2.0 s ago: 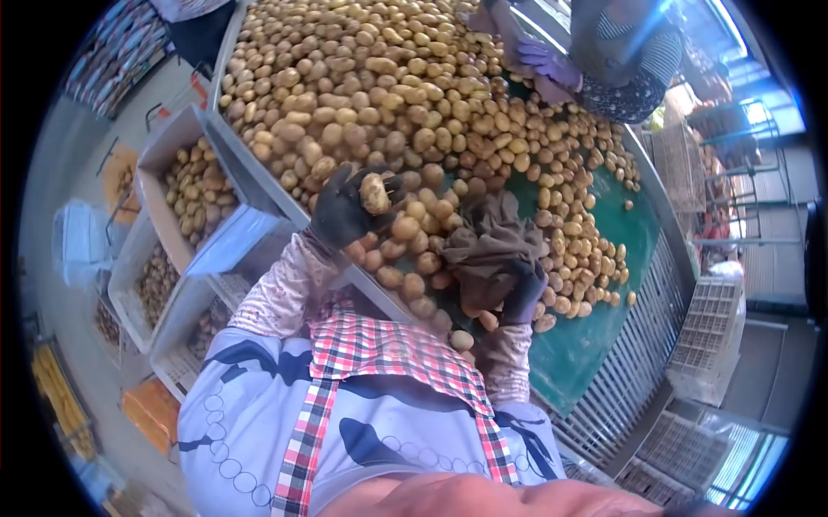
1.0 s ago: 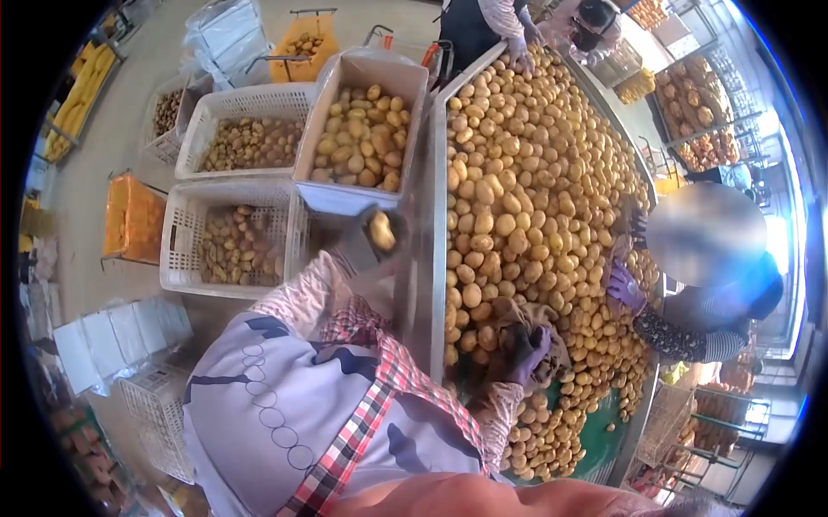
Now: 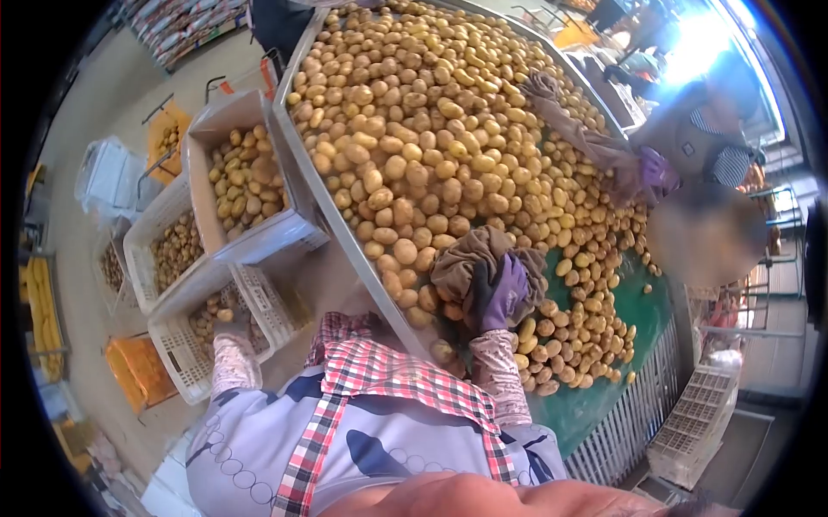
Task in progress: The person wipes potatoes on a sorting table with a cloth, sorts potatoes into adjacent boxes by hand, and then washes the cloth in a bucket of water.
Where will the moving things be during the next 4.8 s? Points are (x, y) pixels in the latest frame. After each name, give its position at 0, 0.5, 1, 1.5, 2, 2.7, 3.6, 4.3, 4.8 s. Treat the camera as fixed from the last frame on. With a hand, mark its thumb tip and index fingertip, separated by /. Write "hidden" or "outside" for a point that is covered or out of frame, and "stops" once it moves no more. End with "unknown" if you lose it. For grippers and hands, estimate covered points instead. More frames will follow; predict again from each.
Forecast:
brown wiping cloth: (481, 269) (499, 275) (540, 156) (513, 148) (530, 165) (645, 383) (528, 229) (587, 337) (562, 378)
left hand: (207, 304)/(216, 298) (432, 283)/(434, 238) (500, 115)/(490, 86) (499, 141)/(504, 119) (502, 164)/(506, 145) (646, 390)/(659, 365) (509, 211)/(516, 190) (559, 368)/(566, 342) (510, 410)/(529, 391)
right hand: (482, 265)/(504, 254) (529, 266)/(526, 260) (592, 167)/(616, 159) (511, 124)/(537, 116) (516, 160)/(530, 149) (660, 373)/(672, 371) (536, 213)/(544, 208) (607, 351)/(612, 341) (568, 385)/(579, 387)

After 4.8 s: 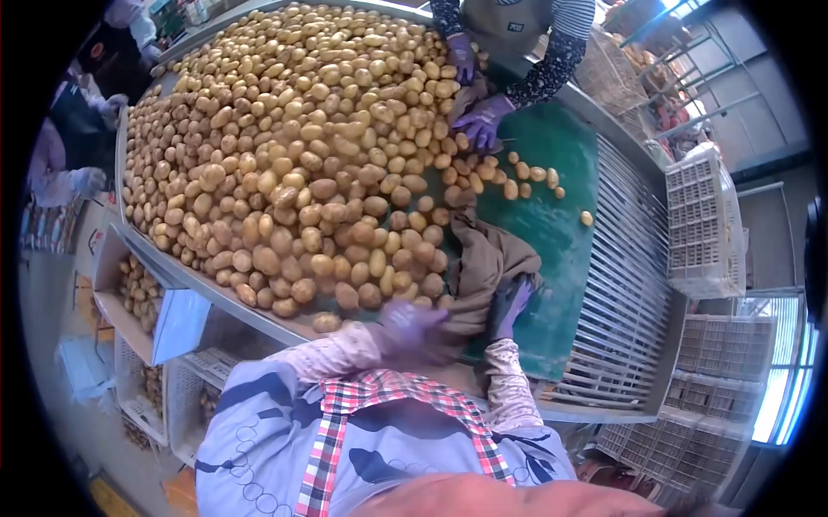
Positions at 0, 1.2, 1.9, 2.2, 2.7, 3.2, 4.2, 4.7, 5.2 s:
brown wiping cloth: (481, 274) (290, 164) (314, 153) (382, 216) (590, 212) (452, 181) (524, 325) (298, 278) (253, 164)
left hand: (432, 343)/(440, 311) (267, 183)/(252, 148) (276, 177)/(273, 148) (340, 233)/(335, 201) (588, 209)/(586, 186) (438, 200)/(430, 173) (494, 363)/(507, 348) (250, 269)/(249, 243) (217, 169)/(209, 149)
right hand: (503, 274)/(522, 269) (296, 156)/(300, 130) (315, 163)/(319, 153) (419, 209)/(419, 203) (619, 196)/(633, 191) (465, 160)/(482, 147) (567, 305)/(574, 293) (316, 259)/(349, 227) (264, 126)/(276, 109)

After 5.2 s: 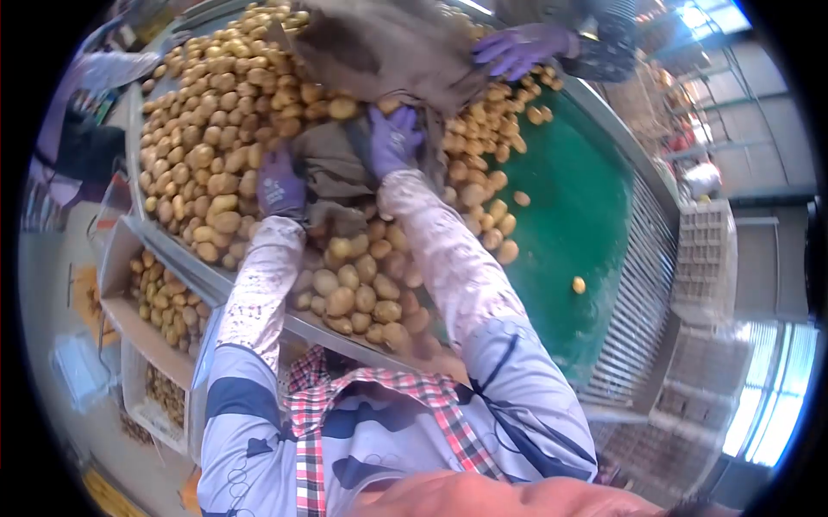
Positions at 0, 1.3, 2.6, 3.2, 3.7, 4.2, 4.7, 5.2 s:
brown wiping cloth: (343, 168) (488, 279) (439, 296) (557, 432) (604, 502) outside outside (537, 497)
left hand: (294, 168)/(282, 140) (462, 287)/(478, 262) (428, 302)/(432, 273) (509, 483)/(547, 511) (616, 495)/(631, 481) outside/(599, 516) (590, 515)/(595, 511) (550, 485)/(550, 481)
right hand: (361, 125)/(374, 107) (527, 220)/(526, 214) (446, 320)/(480, 294) (608, 373)/(619, 353) (621, 506)/(634, 502) outside outside (536, 513)/(537, 510)

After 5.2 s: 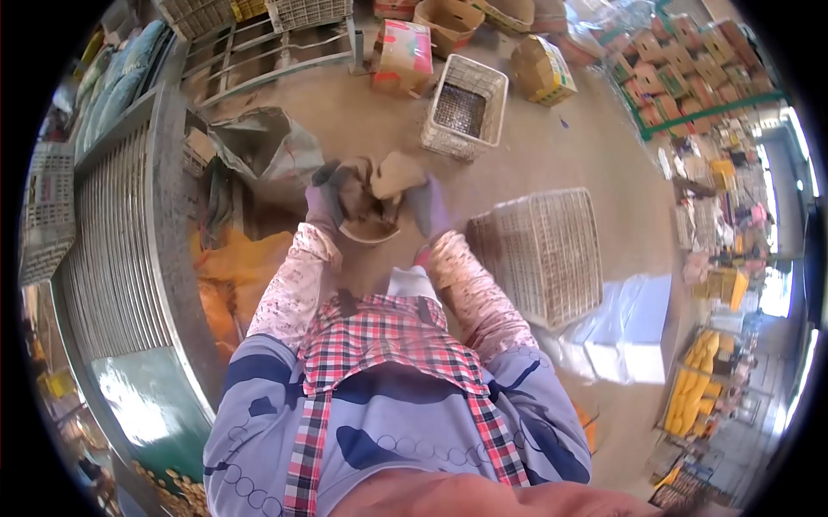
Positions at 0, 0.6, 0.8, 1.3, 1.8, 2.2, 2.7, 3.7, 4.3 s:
brown wiping cloth: (373, 191) (368, 202) (375, 210) (368, 198) (372, 209) (366, 206) (361, 202) (372, 209) (372, 212)
left hand: (342, 173)/(341, 165) (347, 207)/(347, 206) (331, 227)/(335, 225) (331, 200)/(326, 202) (350, 196)/(349, 192) (359, 208)/(360, 209) (350, 221)/(347, 215) (352, 207)/(352, 209) (353, 208)/(352, 213)
right hand: (404, 184)/(404, 171) (381, 199)/(384, 202) (381, 213)/(382, 213) (385, 199)/(387, 197) (377, 216)/(378, 214) (371, 223)/(368, 214) (367, 218)/(370, 204) (380, 214)/(381, 213) (378, 212)/(380, 213)

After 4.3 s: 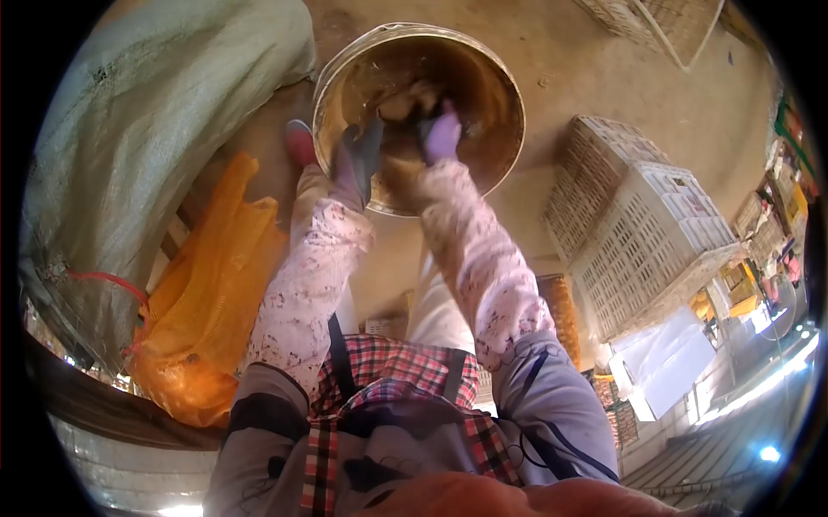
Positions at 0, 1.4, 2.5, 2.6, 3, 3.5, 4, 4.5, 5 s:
brown wiping cloth: (411, 103) (411, 104) (425, 149) (419, 151) (416, 137) (422, 91) (429, 124) (425, 129) (415, 156)
left hand: (368, 126)/(365, 121) (355, 147)/(368, 142) (390, 118)/(407, 124) (411, 127)/(427, 130) (424, 155)/(418, 132) (364, 130)/(365, 127) (358, 145)/(372, 136) (366, 145)/(373, 143) (385, 143)/(400, 139)
right hand: (427, 108)/(430, 105) (405, 105)/(407, 94) (440, 195)/(440, 167) (426, 182)/(445, 149) (417, 154)/(432, 142) (439, 106)/(449, 101) (416, 125)/(424, 116) (420, 129)/(421, 118) (435, 167)/(462, 141)

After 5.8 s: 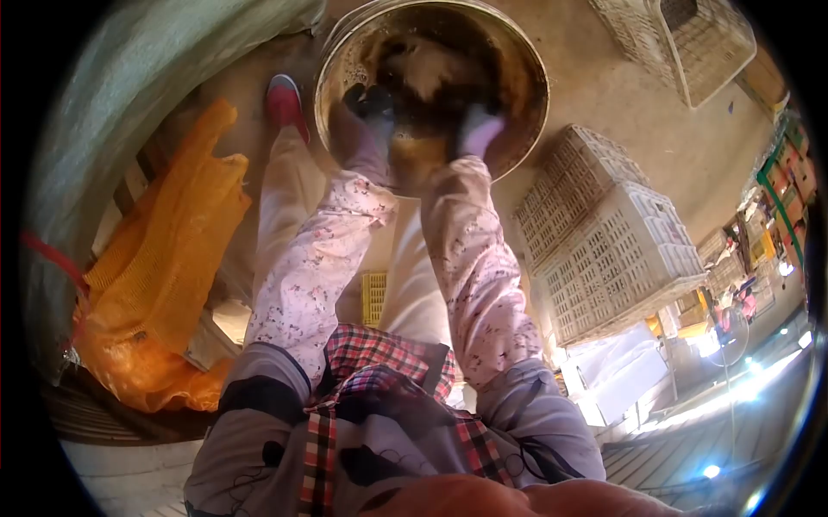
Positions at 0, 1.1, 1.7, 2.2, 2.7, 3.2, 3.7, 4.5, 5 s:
brown wiping cloth: (427, 75) (389, 129) (406, 178) (406, 191) (378, 185) (352, 168) (385, 198) (406, 222) (419, 137)
left hand: (365, 97)/(360, 94) (375, 130)/(401, 140) (382, 136)/(372, 130) (356, 164)/(355, 155) (263, 204)/(279, 161) (299, 259)/(278, 218) (267, 273)/(283, 246) (315, 261)/(369, 217) (343, 141)/(381, 131)
right hand: (462, 94)/(465, 90) (396, 208)/(395, 191) (411, 299)/(394, 283) (424, 303)/(418, 263) (476, 254)/(489, 218) (470, 212)/(470, 167) (498, 181)/(495, 155) (455, 186)/(491, 139) (474, 159)/(475, 142)

